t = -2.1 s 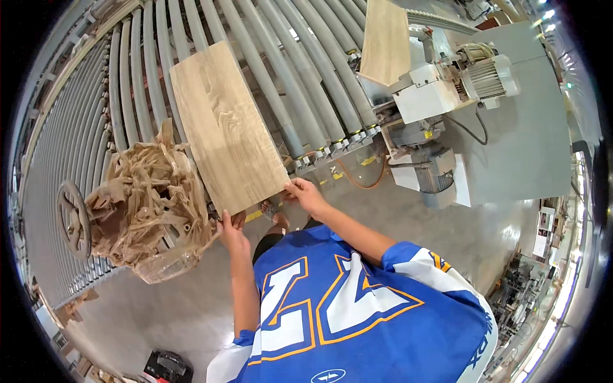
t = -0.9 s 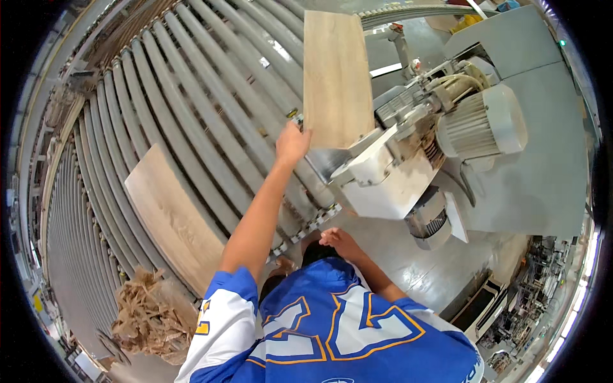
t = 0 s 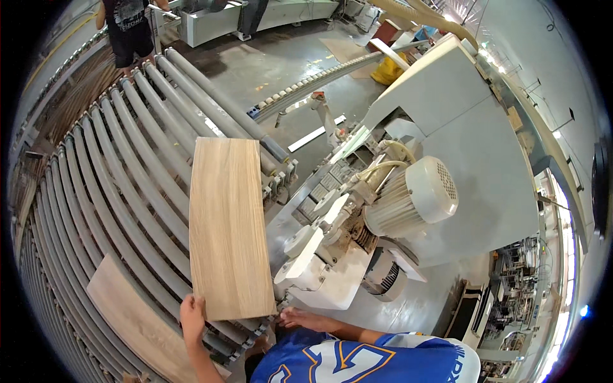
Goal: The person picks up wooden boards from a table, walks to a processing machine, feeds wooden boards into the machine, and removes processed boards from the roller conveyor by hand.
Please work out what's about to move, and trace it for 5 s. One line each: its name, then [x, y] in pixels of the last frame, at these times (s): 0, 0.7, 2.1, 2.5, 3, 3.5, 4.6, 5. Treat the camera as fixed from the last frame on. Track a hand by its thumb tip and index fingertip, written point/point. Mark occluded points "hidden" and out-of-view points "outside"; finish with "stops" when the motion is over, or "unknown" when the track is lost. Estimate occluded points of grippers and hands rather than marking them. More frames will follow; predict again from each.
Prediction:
light oak wooden board: [139, 321] [139, 321] hidden hidden hidden hidden [167, 328] [142, 244]
light oak wooden board: [228, 228] [226, 299] [163, 359] [164, 350] [164, 347] [158, 345] [160, 343] [133, 248]
left hand: [201, 295]/[201, 300] [219, 360]/[221, 361] outside outside outside outside/[203, 382] outside/[209, 376] [164, 323]/[159, 306]
right hand: [284, 314]/[281, 316] [270, 330]/[267, 326] [205, 352]/[204, 341] [245, 362]/[251, 363] [245, 367]/[238, 368] [231, 363]/[233, 367] [234, 369]/[225, 350] [198, 300]/[195, 280]

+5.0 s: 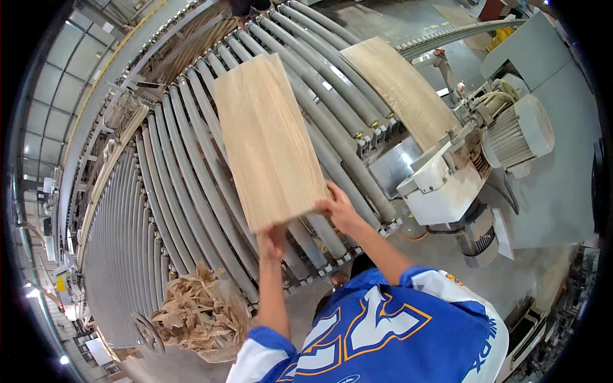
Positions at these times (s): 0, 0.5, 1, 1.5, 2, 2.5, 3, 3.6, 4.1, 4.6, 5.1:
light oak wooden board: [273, 146] [264, 105] [235, 130] stops
light oak wooden board: [267, 142] [263, 100] [237, 92] [237, 92] [237, 92] [237, 92] [237, 92] [237, 92] hidden hidden hidden
light oak wooden board: [404, 93] [404, 93] [404, 93] [392, 101] [345, 131] [308, 213] [290, 224] [258, 136] [234, 98] [238, 93] [238, 93]
left hand: [272, 218]/[271, 205] [231, 151]/[234, 150] [268, 121]/[275, 121] [388, 147]/[383, 155] [309, 173]/[308, 178] [275, 251]/[261, 247] [296, 268]/[295, 257] [220, 223]/[222, 214] [178, 148]/[182, 149] [301, 179]/[298, 177] [337, 239]/[336, 235]
right hand: [319, 197]/[319, 182] [347, 234]/[339, 220] [379, 245]/[374, 240] [382, 241]/[376, 239] [375, 244]/[369, 241] [345, 241]/[342, 237] [320, 245]/[319, 238] [359, 238]/[356, 239] [404, 255]/[402, 257] [402, 264]/[399, 270] [403, 253]/[402, 258]

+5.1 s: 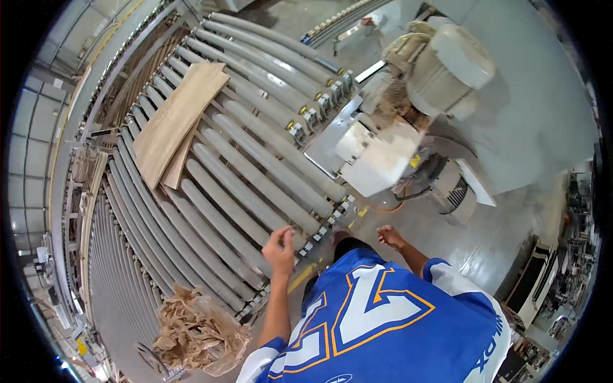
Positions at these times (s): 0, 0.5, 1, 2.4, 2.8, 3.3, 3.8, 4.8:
left hand: [288, 231]/[287, 227] [286, 291]/[286, 287] [306, 309]/[304, 302] [412, 334]/[414, 323] [388, 329]/[390, 318] [299, 315]/[297, 306] [314, 306]/[311, 298] [341, 280]/[333, 267]
right hand: [376, 227]/[376, 232] [392, 267]/[392, 270] [409, 279]/[406, 274] [396, 326]/[393, 324] [395, 325]/[395, 322] [400, 295]/[397, 293] [389, 280]/[386, 274] [390, 233]/[386, 233]

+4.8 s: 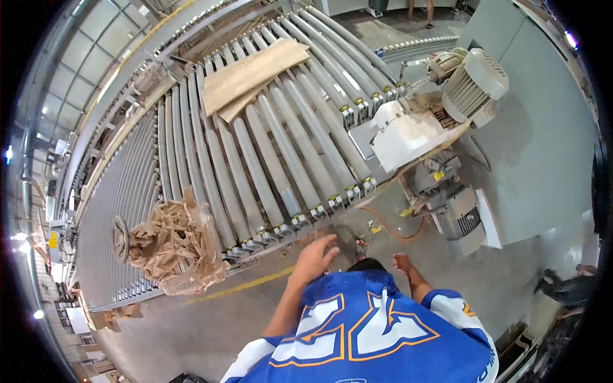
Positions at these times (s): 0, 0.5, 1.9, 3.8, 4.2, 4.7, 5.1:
left hand: [338, 249]/[335, 236] [281, 239]/[284, 229] [248, 217]/[254, 215] [253, 202]/[261, 201] [249, 204]/[256, 203] [245, 216]/[254, 214] [240, 211]/[253, 205]
right hand: [395, 253]/[392, 252] [386, 256]/[385, 259] [386, 116]/[394, 125] [397, 108]/[396, 116] [416, 103]/[408, 108] [428, 104]/[419, 105] [423, 103]/[414, 106]

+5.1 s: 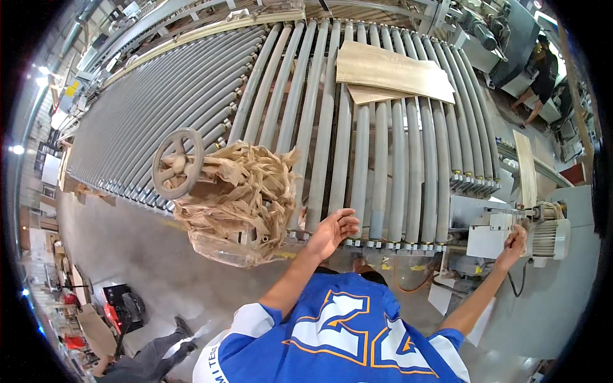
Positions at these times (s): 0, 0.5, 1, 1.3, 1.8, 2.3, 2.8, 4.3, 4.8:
light oak wooden board: [526, 168] [526, 168] [526, 168] [526, 168] [526, 168] [502, 177] [496, 174] [398, 222] [387, 238]
left hand: [338, 208]/[353, 211] [380, 212]/[390, 215] [380, 210]/[389, 215] [381, 210]/[389, 216] [407, 206]/[410, 212] [460, 190]/[451, 193] [457, 187]/[452, 186] [354, 234]/[351, 224] [337, 230]/[352, 224]
right hand: [523, 230]/[515, 224] [518, 230]/[510, 228] [507, 224]/[504, 225] [509, 225]/[504, 227] [478, 254]/[477, 256] [432, 299]/[438, 296] [438, 294]/[442, 290] [431, 240]/[424, 240] [424, 253]/[416, 251]

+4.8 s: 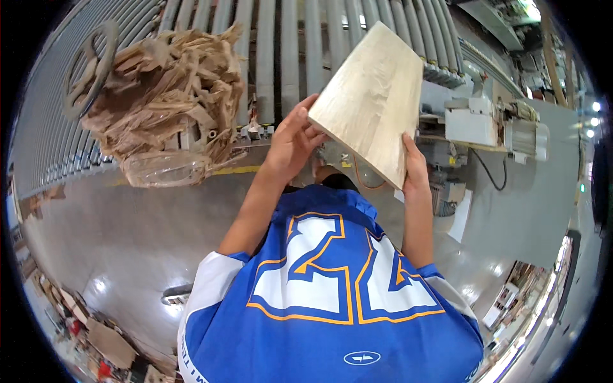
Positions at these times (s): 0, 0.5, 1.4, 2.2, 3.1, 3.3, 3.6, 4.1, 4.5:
light oak wooden board: [374, 101] [401, 106] [407, 74] [116, 122] [82, 156] [91, 143] [95, 132] stops
left hand: [302, 105]/[317, 98] [290, 113]/[316, 114] [323, 172]/[314, 154] [235, 218]/[202, 194] [116, 177]/[118, 167] [127, 166]/[132, 159] [128, 152]/[134, 147] [180, 180]/[185, 178] [266, 165]/[265, 169]
right hand: [405, 131]/[392, 132] [394, 134]/[380, 135] [371, 133]/[362, 123] [364, 96]/[332, 91] [329, 191]/[331, 185] [332, 199]/[335, 191] [325, 196]/[327, 190] [337, 176]/[334, 172] [394, 141]/[388, 140]

